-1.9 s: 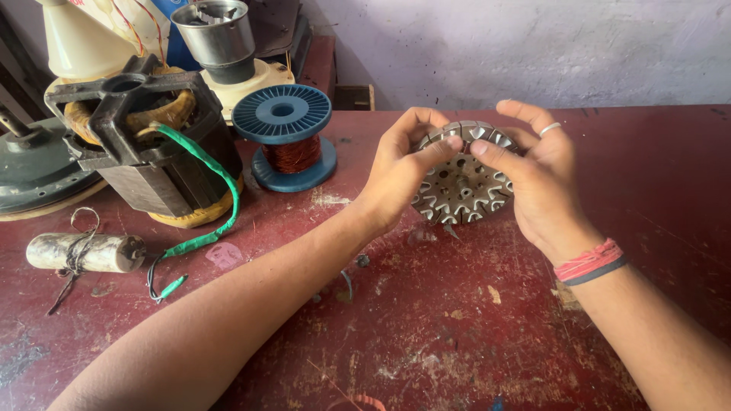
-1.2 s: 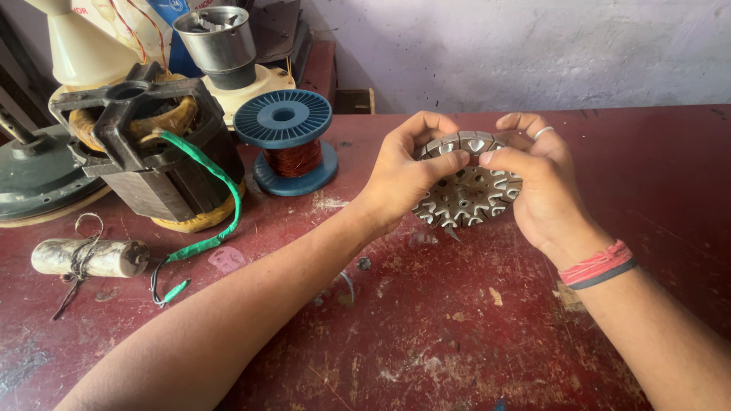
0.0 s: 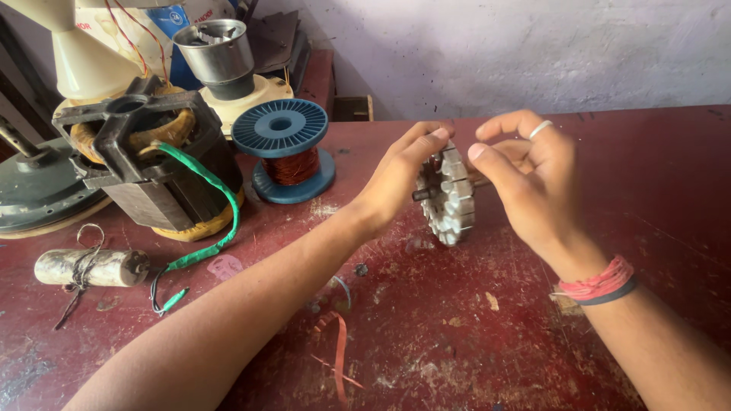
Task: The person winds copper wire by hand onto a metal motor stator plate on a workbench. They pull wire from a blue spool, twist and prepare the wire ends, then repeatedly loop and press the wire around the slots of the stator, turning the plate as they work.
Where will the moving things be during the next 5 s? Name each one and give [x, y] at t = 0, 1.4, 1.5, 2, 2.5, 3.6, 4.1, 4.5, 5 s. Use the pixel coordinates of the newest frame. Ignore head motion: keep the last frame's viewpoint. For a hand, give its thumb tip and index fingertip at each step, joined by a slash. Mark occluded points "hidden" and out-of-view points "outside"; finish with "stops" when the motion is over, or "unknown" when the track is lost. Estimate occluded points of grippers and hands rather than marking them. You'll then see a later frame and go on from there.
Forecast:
round slotted metal stator plate: [448, 192] [448, 207] [448, 205] [453, 189] [450, 187] [457, 186] [448, 187] stops
loose strand of copper wire: [340, 348] [339, 378] [328, 365] [357, 358] [389, 350] hidden [379, 384] [379, 381] [387, 366]
left hand: [437, 136]/[453, 133] [462, 163]/[488, 145] [458, 158]/[480, 149] [427, 139]/[434, 153] [428, 143]/[441, 142] [429, 146]/[433, 137] [427, 145]/[435, 136] [426, 147]/[434, 119] [424, 172]/[449, 156]
right hand: [479, 151]/[484, 139] [476, 178]/[464, 205] [473, 173]/[460, 196] [477, 156]/[476, 139] [463, 171]/[459, 144] outside/[351, 407] [463, 158]/[437, 157] [445, 177]/[439, 161] [460, 163]/[459, 164]

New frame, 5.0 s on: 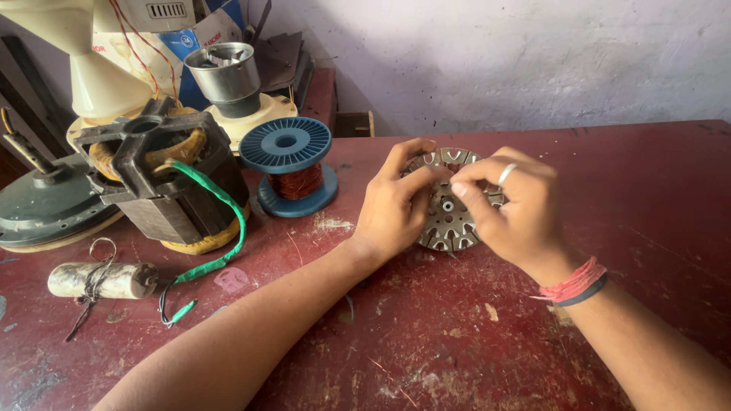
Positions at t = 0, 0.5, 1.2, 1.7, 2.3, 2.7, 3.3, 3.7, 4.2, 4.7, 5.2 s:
loose strand of copper wire: [391, 379] [553, 218] [427, 335] [432, 326] [435, 317] [429, 309] [399, 299] [497, 246] [451, 256] [336, 253] [332, 284]
left hand: [425, 186]/[449, 171] [425, 195]/[460, 175] [436, 198]/[478, 170] [441, 201]/[479, 166] [441, 205]/[473, 162] [440, 205]/[471, 162] [439, 200]/[454, 127] [435, 201]/[454, 128] [431, 177]/[445, 145] [442, 157]/[449, 156] [451, 182]/[450, 144]
right hand: [460, 178]/[459, 179] [500, 147]/[522, 141] [504, 149]/[504, 134] [494, 157]/[492, 139] [497, 150]/[495, 134] [501, 144]/[511, 145] [460, 166]/[457, 153] [460, 168]/[461, 154] [442, 190]/[442, 181] [392, 255]/[399, 252] [386, 279]/[384, 278]

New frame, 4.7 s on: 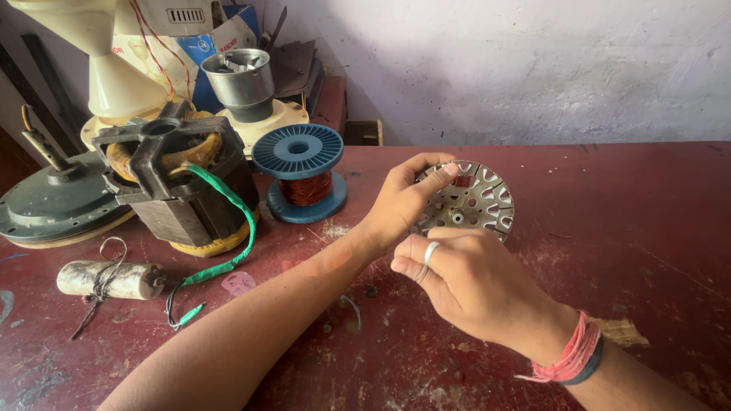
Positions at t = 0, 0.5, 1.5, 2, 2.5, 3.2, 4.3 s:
loose strand of copper wire: [343, 260] [338, 292] [406, 247] [434, 228] [379, 339] hidden [360, 386]
left hand: [451, 168]/[457, 167] [459, 194]/[459, 156] [445, 168]/[458, 158] [441, 164]/[460, 157] [456, 174]/[463, 159] [449, 173]/[459, 157] [456, 179]/[467, 160]
right hand: [399, 265]/[406, 262] [392, 289]/[391, 288] [422, 277]/[396, 279] [439, 218]/[440, 190] [431, 207]/[453, 223] outside [479, 183]/[499, 158]

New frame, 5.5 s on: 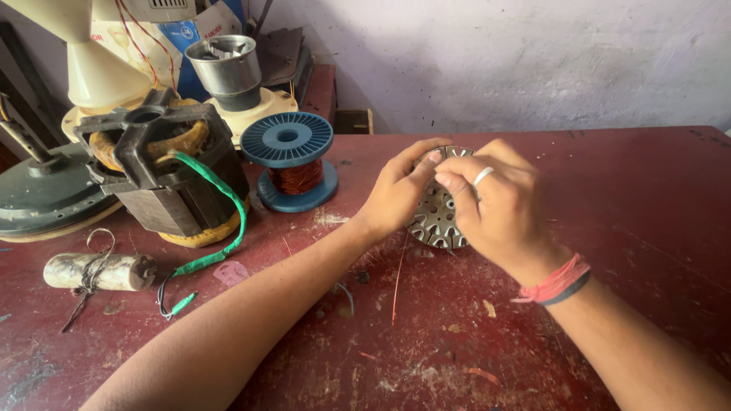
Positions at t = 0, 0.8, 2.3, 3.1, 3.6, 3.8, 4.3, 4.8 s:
loose strand of copper wire: [397, 280] hidden [408, 265] [444, 270] [447, 259] [448, 260] [468, 270] [451, 254]
left hand: [437, 155]/[451, 145] [440, 157]/[450, 147] [459, 128]/[456, 150] [446, 142]/[439, 174] [448, 150]/[437, 175] [451, 151]/[443, 173] [437, 156]/[427, 184] [439, 160]/[427, 189]

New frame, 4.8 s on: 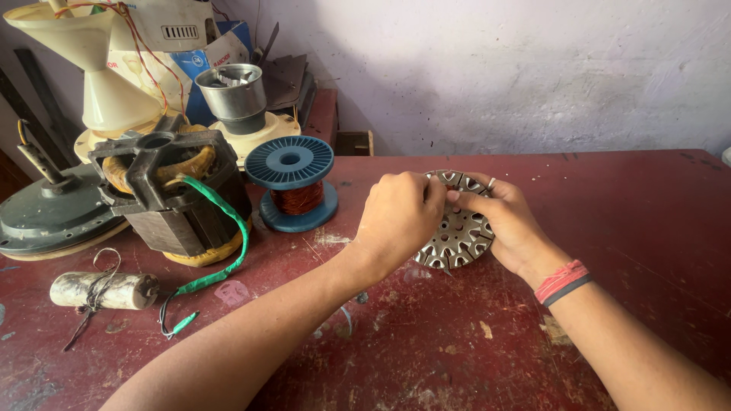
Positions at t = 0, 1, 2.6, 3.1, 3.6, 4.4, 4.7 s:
loose strand of copper wire: [450, 274] [453, 282] hidden hidden hidden [453, 328] [446, 271]
left hand: [437, 181]/[426, 210] [449, 206]/[436, 226] unknown
right hand: [456, 195]/[448, 183] [470, 177]/[452, 183] [460, 193]/[458, 173] [451, 199]/[453, 171] [450, 197]/[452, 172] [458, 187]/[458, 173] [461, 186]/[462, 172]

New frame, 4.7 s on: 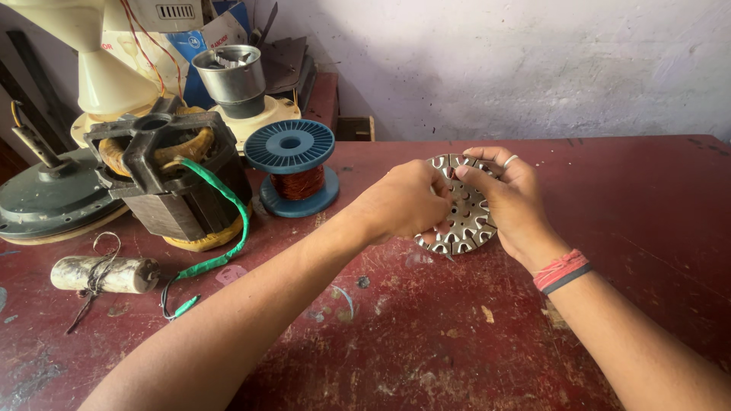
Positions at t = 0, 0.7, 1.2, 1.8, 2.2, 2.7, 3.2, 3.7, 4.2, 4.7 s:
round slotted metal stator plate: [457, 208] [462, 206] [448, 204] [449, 206] [449, 207] [452, 193] [455, 205] [453, 190] [449, 207] [458, 186]
loose strand of copper wire: [448, 257] hidden hidden [398, 256] [354, 391] [352, 317] [363, 383] [354, 354] [348, 334] [353, 296]
left hand: [442, 202]/[443, 212] [442, 207]/[436, 219] [478, 320]/[462, 323] [440, 161]/[430, 138] [437, 184]/[433, 146] [440, 194]/[441, 164] [443, 188]/[439, 173] [438, 192]/[437, 168] [426, 187]/[428, 155] [432, 195]/[440, 161]
right hand: [464, 172]/[465, 158] [461, 172]/[462, 158] [460, 173]/[462, 157] [452, 175]/[454, 153] [452, 188]/[445, 172] [422, 207]/[424, 206] [341, 376]/[348, 369] [427, 237]/[414, 237] [450, 183]/[444, 176] [401, 229]/[410, 230]

